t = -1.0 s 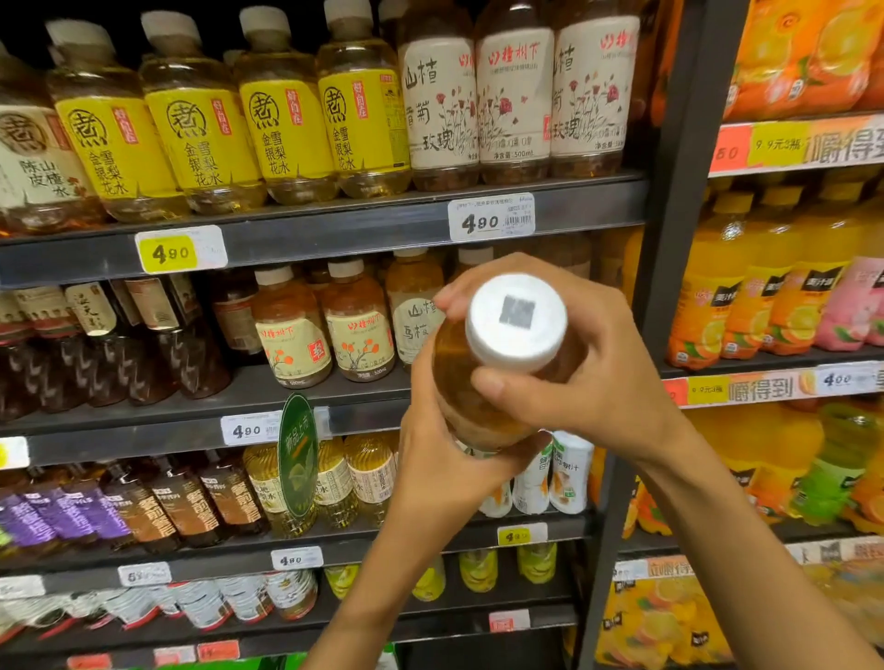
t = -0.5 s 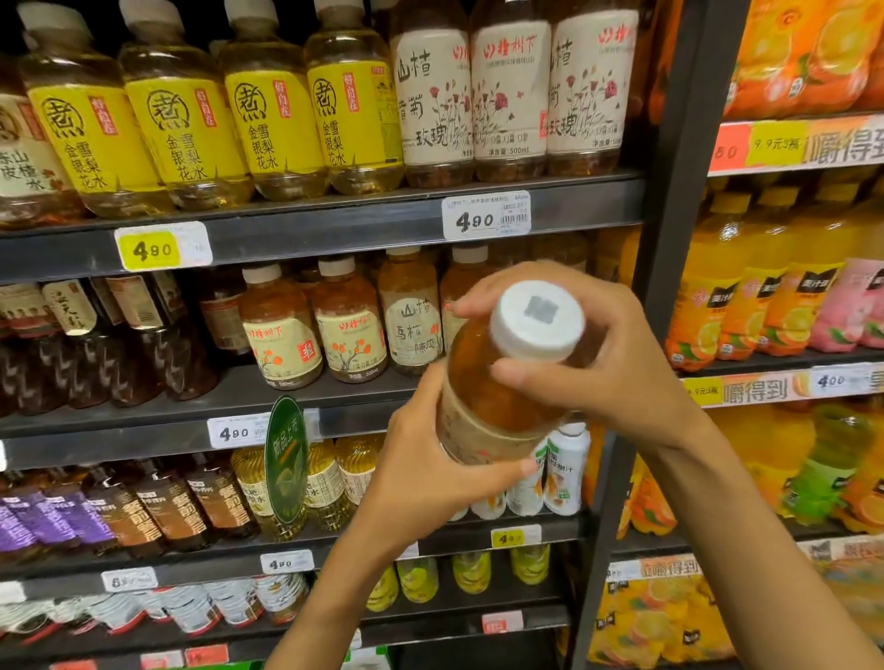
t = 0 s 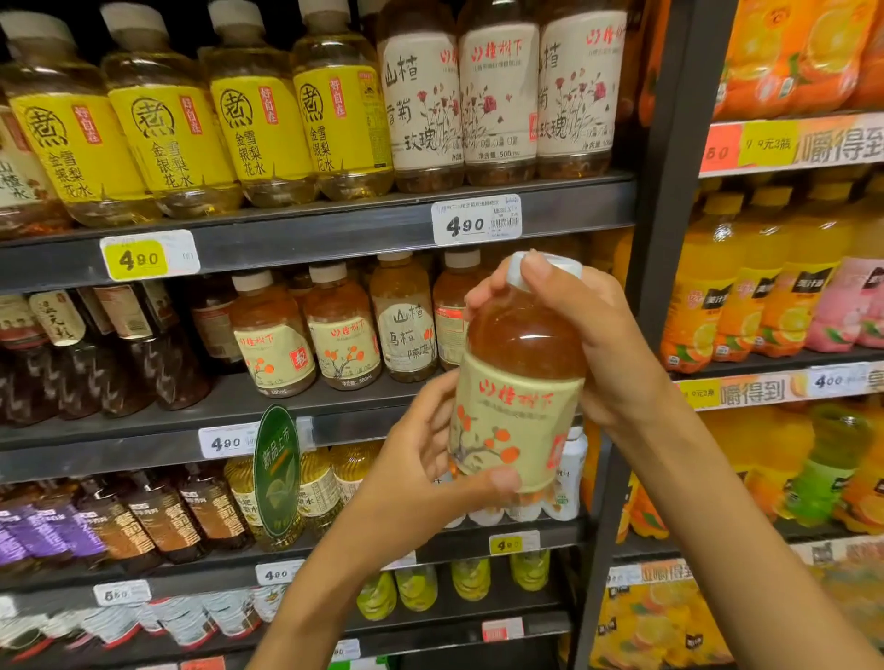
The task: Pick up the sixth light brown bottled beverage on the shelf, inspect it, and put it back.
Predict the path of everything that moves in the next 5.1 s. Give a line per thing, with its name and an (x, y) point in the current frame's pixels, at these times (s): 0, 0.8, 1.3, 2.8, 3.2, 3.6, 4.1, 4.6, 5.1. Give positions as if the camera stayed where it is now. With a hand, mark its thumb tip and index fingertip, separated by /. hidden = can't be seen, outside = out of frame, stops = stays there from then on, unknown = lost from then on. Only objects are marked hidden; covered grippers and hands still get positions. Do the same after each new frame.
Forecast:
light brown drink bottle with white cap: (518, 384) (498, 383) (481, 380) (483, 373) (466, 379) (468, 399) (531, 368) (543, 329) (541, 315)
left hand: (528, 488)/(494, 374) (510, 447)/(505, 400) (449, 377)/(551, 410) (487, 430)/(483, 389) (517, 460)/(465, 363) (517, 472)/(487, 384) (563, 434)/(532, 373) (554, 384)/(511, 330) (556, 360)/(509, 329)
right hand: (516, 260)/(486, 290) (475, 262)/(469, 277) (471, 273)/(449, 288) (471, 266)/(449, 275) (438, 370)/(413, 294) (441, 401)/(413, 309) (526, 288)/(520, 276) (534, 273)/(541, 257) (542, 272)/(552, 275)

